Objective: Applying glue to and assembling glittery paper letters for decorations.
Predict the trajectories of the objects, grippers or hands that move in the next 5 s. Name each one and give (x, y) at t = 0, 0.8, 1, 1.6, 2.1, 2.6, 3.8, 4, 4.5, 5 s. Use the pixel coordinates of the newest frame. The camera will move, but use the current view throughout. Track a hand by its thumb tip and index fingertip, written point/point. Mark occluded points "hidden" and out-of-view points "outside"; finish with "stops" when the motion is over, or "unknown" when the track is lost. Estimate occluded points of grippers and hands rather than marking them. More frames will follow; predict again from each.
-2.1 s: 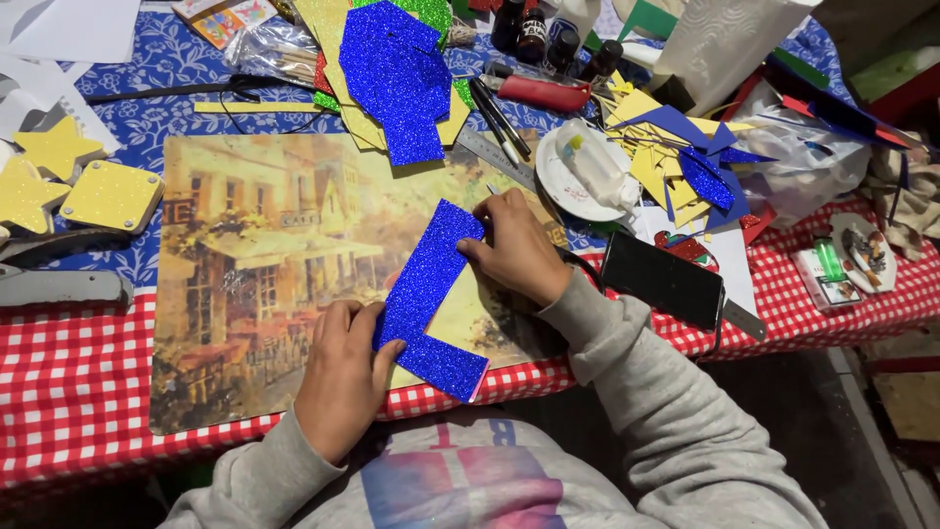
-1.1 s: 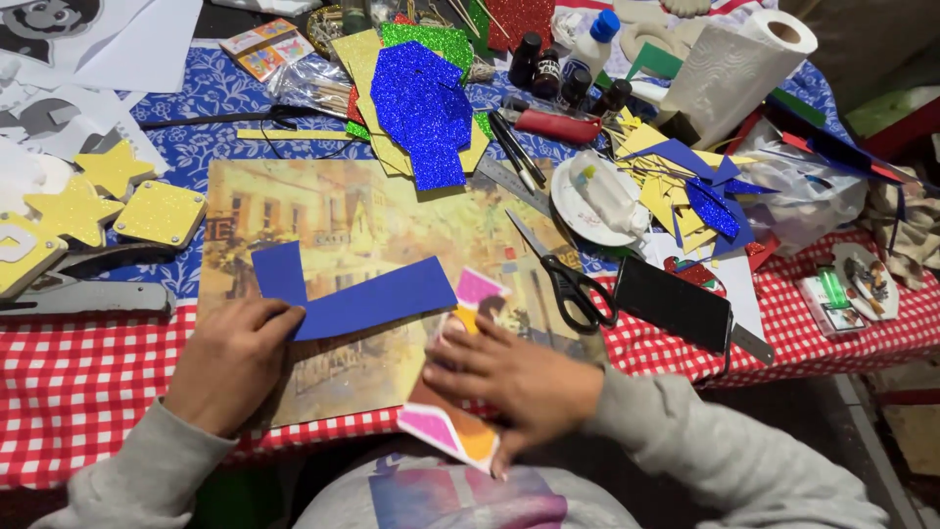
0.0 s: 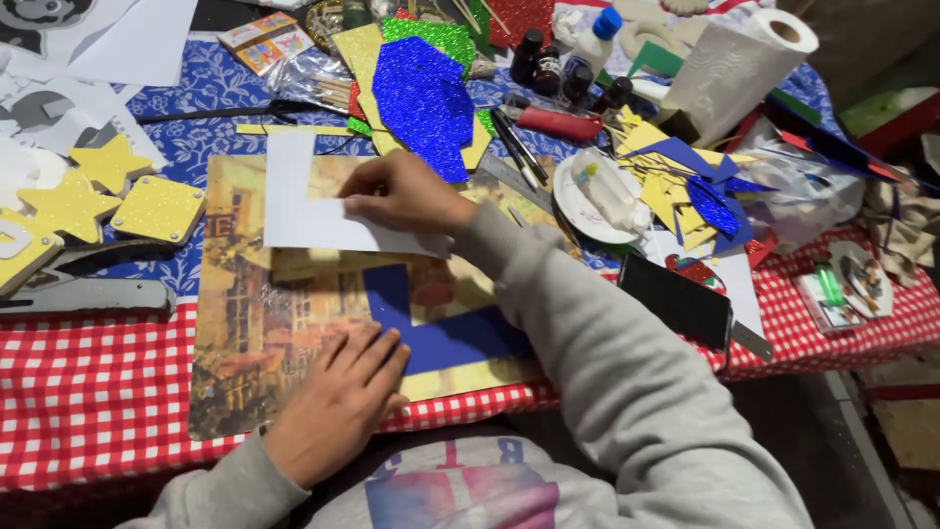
printed paper letter L with white back: (335, 223) (323, 205) stops
clear plastic glue bottle: (608, 194) (605, 194) (555, 168) (418, 265) (411, 276) (395, 243) (394, 230) (390, 228) (383, 226) (384, 220)
left hand: (402, 397)/(399, 343) (371, 370)/(380, 346) (360, 334)/(360, 319) (387, 359)/(380, 326) (386, 357)/(377, 331) (385, 363)/(379, 332) (386, 365)/(376, 343) stops
right hand: (348, 210)/(343, 198) (596, 212)/(623, 187) (529, 217)/(538, 175) (398, 316)/(399, 279) (389, 324)/(393, 292) (371, 282)/(385, 259) (369, 272)/(383, 251) (364, 270)/(384, 249) (357, 266)/(375, 243) (354, 261)/(375, 243)

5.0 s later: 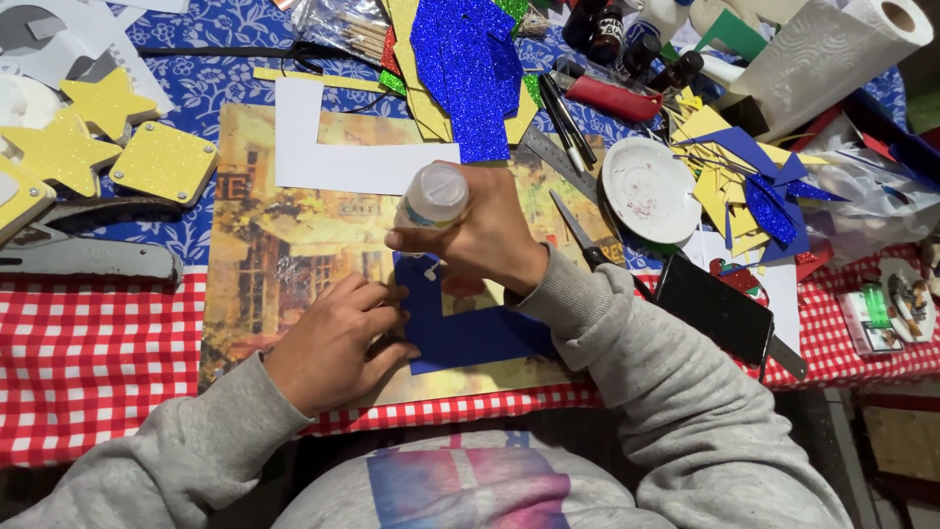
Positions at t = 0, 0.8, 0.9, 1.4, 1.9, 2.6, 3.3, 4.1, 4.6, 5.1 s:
clear plastic glue bottle: (432, 203) (465, 211) (470, 221) (468, 264) (451, 209) (452, 250) (454, 261) (459, 273) (465, 294) (483, 300)
left hand: (409, 356)/(401, 325) (411, 357)/(403, 323) (411, 356)/(403, 325) (412, 356)/(404, 325) (413, 357)/(399, 329) (411, 355)/(403, 328) (412, 361)/(407, 352) (412, 365)/(399, 363) stops
right hand: (386, 241)/(410, 220) (422, 238)/(443, 225) (426, 247)/(442, 234) (426, 303)/(443, 282) (404, 239)/(424, 229) (408, 288)/(426, 266) (412, 299)/(428, 278) (414, 306)/(430, 290) (419, 325)/(437, 310) (433, 332)/(452, 305)

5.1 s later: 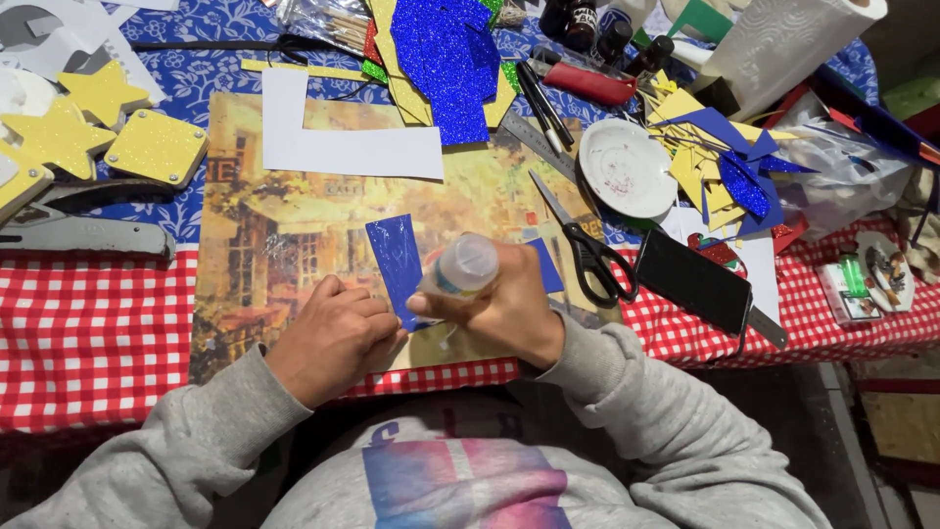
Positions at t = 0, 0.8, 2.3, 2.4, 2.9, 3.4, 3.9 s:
clear plastic glue bottle: (460, 272) (480, 266) (445, 214) (453, 236) (449, 249) (470, 232) (508, 226)
right hand: (411, 302)/(430, 277) (433, 297)/(459, 284) (397, 240)/(424, 232) (406, 265)/(430, 249) (403, 280)/(422, 267) (425, 259)/(443, 246) (460, 252)/(482, 237)

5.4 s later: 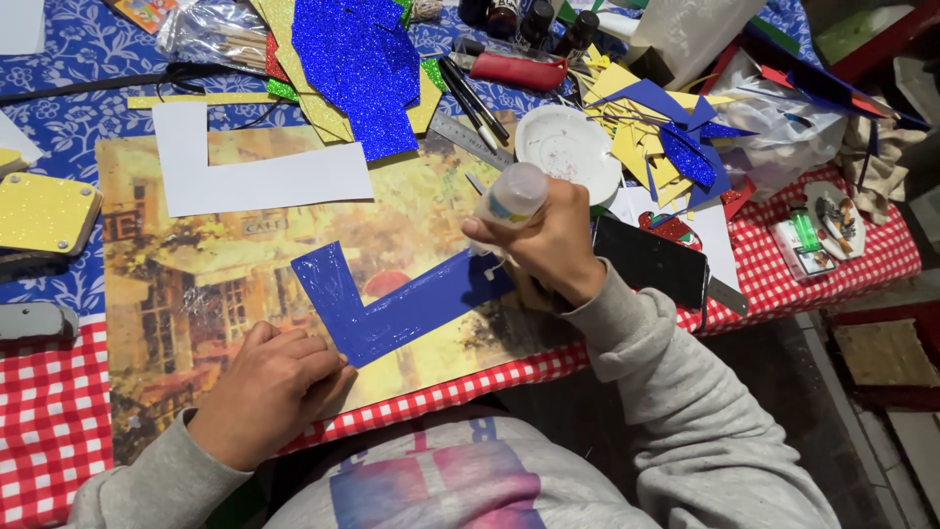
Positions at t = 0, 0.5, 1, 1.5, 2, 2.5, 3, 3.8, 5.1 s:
clear plastic glue bottle: (510, 203) (506, 200) (539, 206) (545, 204) (547, 200) (547, 201) (558, 223) (527, 241) (455, 287)
left hand: (347, 379)/(338, 374) (348, 378)/(337, 375) (348, 378)/(339, 373) (355, 359)/(346, 341) (445, 294)/(458, 291) (443, 293)/(457, 292) (439, 293)/(458, 286) (441, 299)/(459, 287) (449, 266)/(447, 266)
right hand: (465, 227)/(489, 213) (460, 225)/(482, 211) (492, 237)/(521, 220) (497, 230)/(530, 211) (497, 227)/(530, 213) (499, 229)/(527, 214) (511, 254)/(533, 238) (484, 271)/(506, 255) (412, 317)/(440, 295)

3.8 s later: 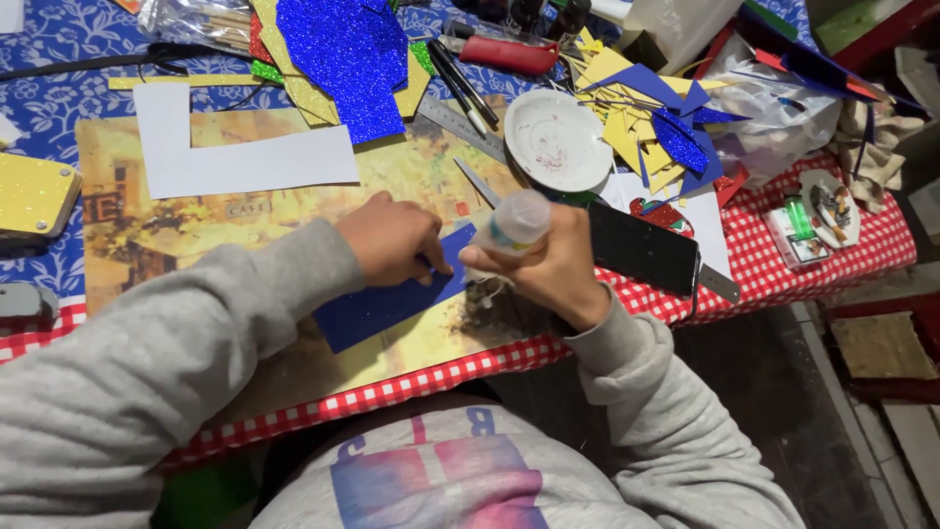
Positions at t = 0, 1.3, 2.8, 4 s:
clear plastic glue bottle: (510, 228) (432, 276) (435, 260) (381, 279)
left hand: (423, 286)/(441, 275) (431, 252)/(429, 253) (343, 416)/(334, 399) (341, 412)/(337, 398)
right hand: (463, 259)/(488, 243) (386, 307)/(416, 284) (385, 295)/(413, 272) (330, 310)/(354, 290)

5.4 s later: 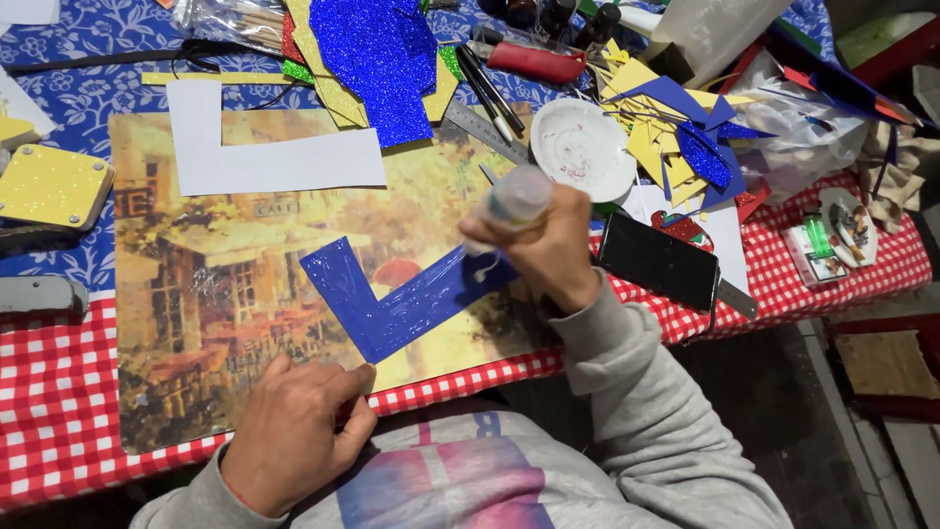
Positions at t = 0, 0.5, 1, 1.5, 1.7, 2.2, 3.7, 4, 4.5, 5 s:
clear plastic glue bottle: (510, 204) (511, 237) (558, 218) (499, 240) (520, 219) (518, 212) (459, 277) (497, 264) (492, 222) (582, 128)
left hand: (367, 405)/(368, 383) (366, 404)/(367, 382) (366, 405)/(367, 381) (366, 405)/(369, 379) (366, 404)/(368, 381) (366, 406)/(368, 383) (366, 405)/(370, 383) (364, 405)/(364, 392) (363, 405)/(366, 389) (368, 377)/(358, 368)
right hand: (463, 225)/(483, 214) (461, 258)/(483, 244) (510, 235)/(532, 225) (451, 271)/(472, 255) (474, 240)/(496, 233) (474, 231)/(504, 217) (415, 313)/(440, 292) (448, 294)/(474, 279) (524, 208)/(480, 200) (581, 96)/(551, 113)

